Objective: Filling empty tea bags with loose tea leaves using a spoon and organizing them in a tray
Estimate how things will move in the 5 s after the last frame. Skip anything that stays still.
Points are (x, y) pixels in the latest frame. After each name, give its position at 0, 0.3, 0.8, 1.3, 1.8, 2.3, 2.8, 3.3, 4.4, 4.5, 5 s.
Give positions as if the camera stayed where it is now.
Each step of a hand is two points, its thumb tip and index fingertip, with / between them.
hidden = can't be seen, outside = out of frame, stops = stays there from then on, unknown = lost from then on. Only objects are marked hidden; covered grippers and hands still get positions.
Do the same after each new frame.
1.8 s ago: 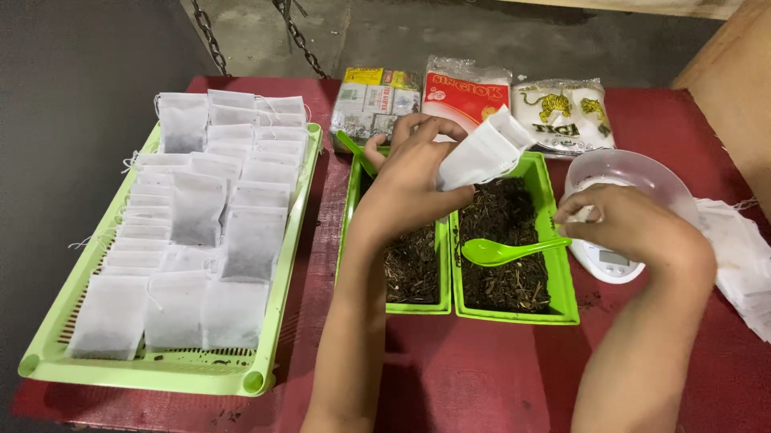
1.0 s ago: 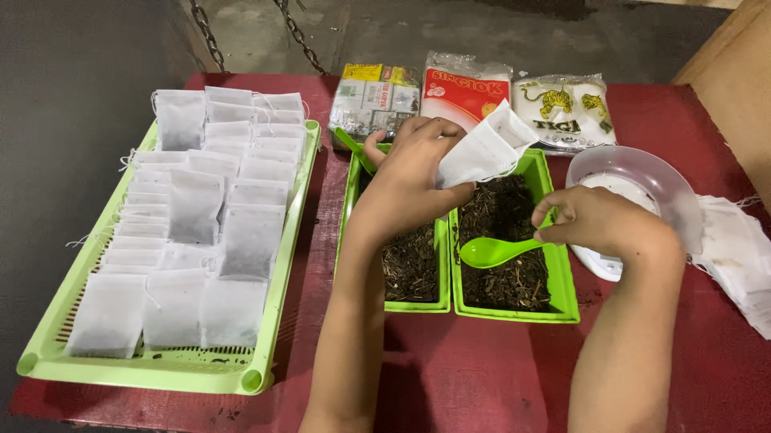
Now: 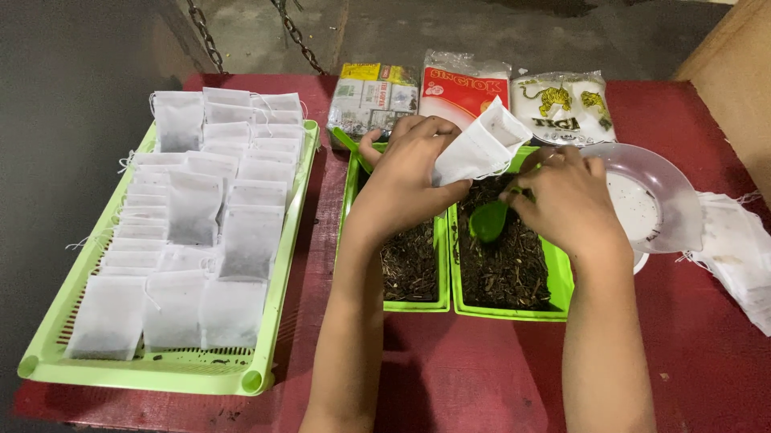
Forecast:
white drawstring tea bag: (483, 146) (485, 147) (485, 148) (483, 150) (461, 178) (462, 188) (478, 175) (466, 134) (467, 137) (475, 138) (486, 148)
green plastic spoon: (494, 215) (488, 253) (490, 255) (494, 250) (522, 226) (555, 166) (550, 148) (579, 105) (504, 245) stops
left hand: (464, 189)/(464, 162) (466, 191)/(467, 160) (468, 193)/(467, 163) (468, 193)/(466, 162) (415, 200)/(423, 209) (417, 209)/(421, 208) (465, 204)/(452, 200) (462, 166)/(440, 160) (452, 168)/(438, 154) (457, 169)/(446, 159) (477, 174)/(462, 166)
right hand: (512, 198)/(513, 192) (489, 232)/(498, 234) (490, 229)/(507, 238) (503, 215)/(515, 228) (556, 186)/(551, 196) (628, 135)/(609, 145) (597, 135)/(583, 135) (668, 126)/(649, 111) (548, 199)/(547, 209) (514, 197)/(517, 194) (482, 167)/(495, 158)

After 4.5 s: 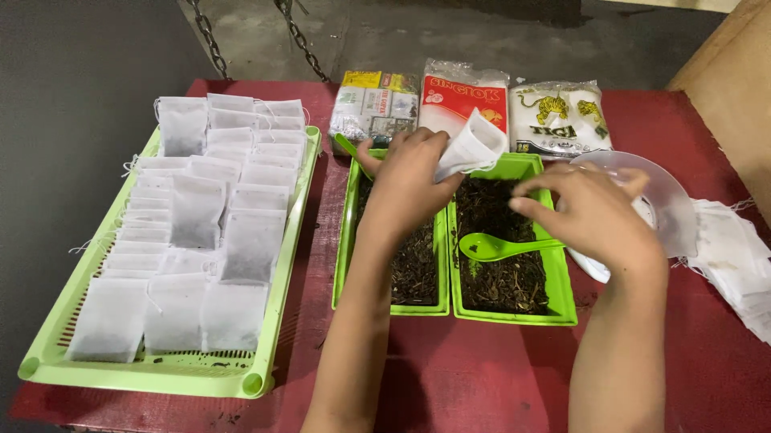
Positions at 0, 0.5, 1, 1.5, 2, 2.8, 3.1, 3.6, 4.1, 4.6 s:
white drawstring tea bag: (473, 144) (485, 153) (474, 179) (485, 145) (493, 134) (513, 135) (519, 144) (507, 143) (507, 133) (499, 145)
left hand: (456, 174)/(445, 164) (476, 179)/(461, 172) (484, 175)/(468, 171) (498, 207)/(464, 121) (484, 187)/(467, 177) (483, 187)/(481, 161) (484, 187)/(486, 162) (472, 195)/(459, 191) (472, 186)/(459, 186) (480, 182)/(477, 169)
right hand: (512, 202)/(515, 199) (481, 172)/(493, 163) (507, 177)/(500, 167) (495, 175)/(506, 174) (507, 175)/(523, 171) (502, 182)/(504, 162) (492, 190)/(492, 167) (491, 188)/(502, 178) (495, 181)/(491, 165) (493, 177)/(494, 153)

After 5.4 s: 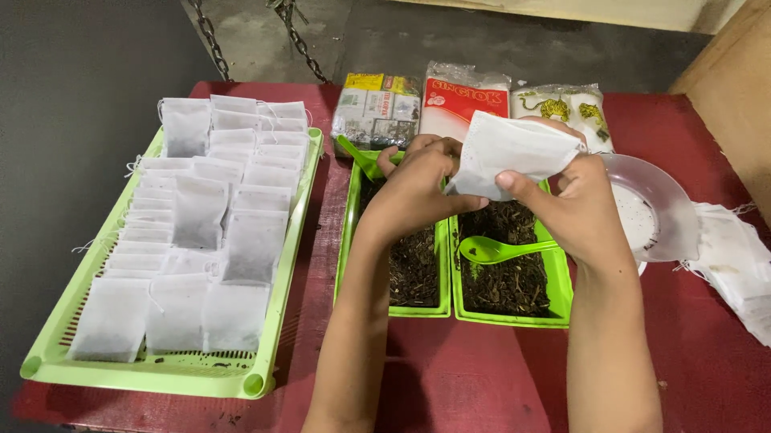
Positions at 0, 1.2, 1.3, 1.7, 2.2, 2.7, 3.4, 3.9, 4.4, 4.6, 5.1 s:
white drawstring tea bag: (511, 154) (522, 158) (519, 149) (513, 147) (509, 141) (507, 127) (487, 162) (479, 153) (465, 154) (464, 153) (534, 155)
left hand: (485, 209)/(471, 198) (485, 164)/(480, 169) (481, 164)/(474, 171) (483, 163)/(482, 170) (473, 154)/(468, 161) (482, 162)/(474, 157) (467, 175)/(460, 166) (451, 166)/(435, 174) (439, 161)/(431, 166) (440, 163)/(433, 164) (503, 174)/(496, 165)
right hand: (500, 172)/(509, 130) (507, 167)/(520, 153) (514, 160)/(528, 132) (518, 159)/(525, 132) (523, 154)/(529, 148) (494, 171)/(498, 159) (497, 176)/(516, 184) (503, 167)/(514, 175) (493, 167)/(502, 168) (494, 165)/(500, 162) (560, 169)/(568, 166)

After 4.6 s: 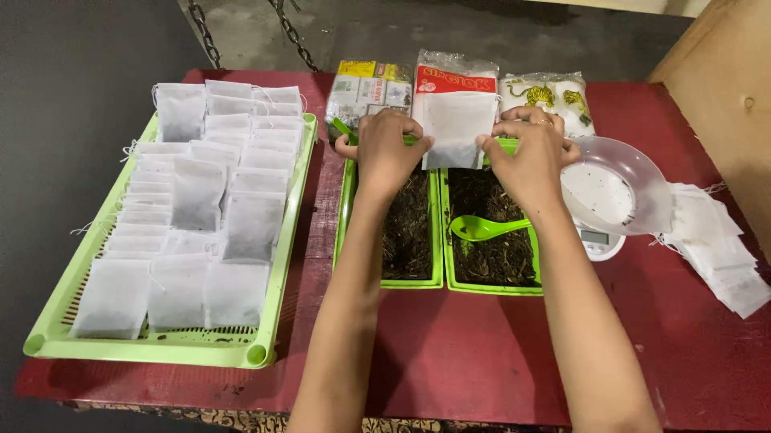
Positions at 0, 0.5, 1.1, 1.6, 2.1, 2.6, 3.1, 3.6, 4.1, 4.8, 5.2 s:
white drawstring tea bag: (455, 131) (520, 130) (640, 151) (620, 167) (614, 162) (608, 167) (615, 165) (624, 168) (618, 160) (387, 118) (237, 134)
left hand: (433, 140)/(426, 141) (492, 147)/(485, 140) (613, 154)/(607, 149) (586, 158)/(588, 162) (586, 135)/(587, 136) (597, 141)/(584, 137) (597, 144)/(594, 139) (597, 158)/(594, 158) (581, 148)/(582, 150) (353, 122)/(350, 122) (197, 140)/(197, 138)
right hand: (484, 142)/(489, 140) (544, 145)/(552, 142) (665, 172)/(673, 168) (643, 185)/(649, 180) (671, 168)/(678, 162) (647, 158)/(653, 150) (658, 160)/(661, 150) (653, 180)/(656, 173) (660, 172)/(663, 162) (423, 112)/(423, 102) (265, 130)/(275, 132)

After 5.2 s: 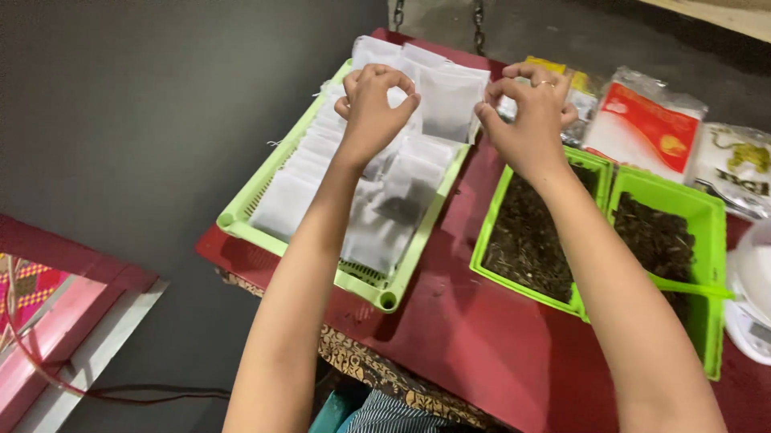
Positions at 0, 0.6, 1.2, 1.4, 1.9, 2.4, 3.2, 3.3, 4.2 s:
white drawstring tea bag: (451, 103) (369, 60) (369, 75) stops
left hand: (415, 99)/(415, 96) (343, 51)/(346, 57) (342, 70)/(342, 71) (345, 67)/(338, 60) (430, 49)/(434, 53) (696, 141)/(695, 151) outside outside outside
right hand: (479, 107)/(487, 112) (403, 42)/(402, 47) (401, 75)/(403, 68) (406, 81)/(407, 75) (468, 77)/(464, 75) (769, 194)/(753, 190) outside outside outside

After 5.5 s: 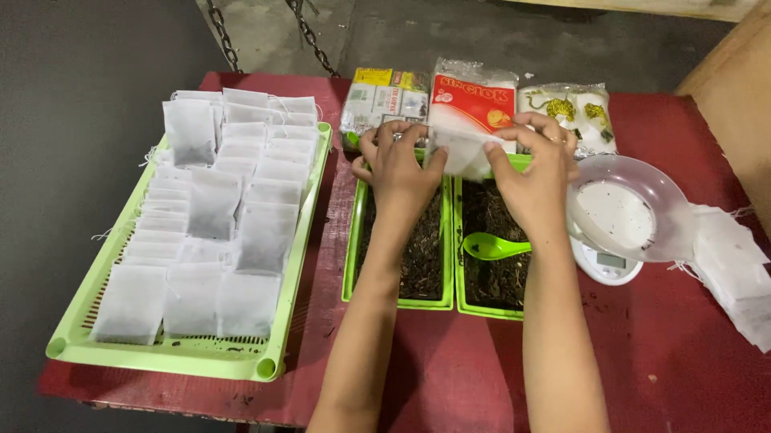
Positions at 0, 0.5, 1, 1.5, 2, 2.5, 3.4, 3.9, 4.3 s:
white drawstring tea bag: (465, 153) (468, 167) (481, 171) (480, 177) (465, 175) (467, 177) (468, 171) (470, 186) (473, 182)
left hand: (441, 154)/(426, 140) (445, 163)/(449, 156) (465, 170)/(444, 169) (463, 170)/(456, 163) (448, 159)/(449, 150) (455, 162)/(457, 153) (446, 165)/(447, 153) (460, 167)/(453, 167) (462, 165)/(453, 157)
right hand: (490, 149)/(494, 141) (489, 163)/(488, 151) (488, 166)/(492, 159) (474, 171)/(489, 163) (482, 179)/(467, 155) (484, 172)/(478, 166) (482, 164)/(486, 158) (486, 171)/(487, 168) (487, 165)/(491, 161)

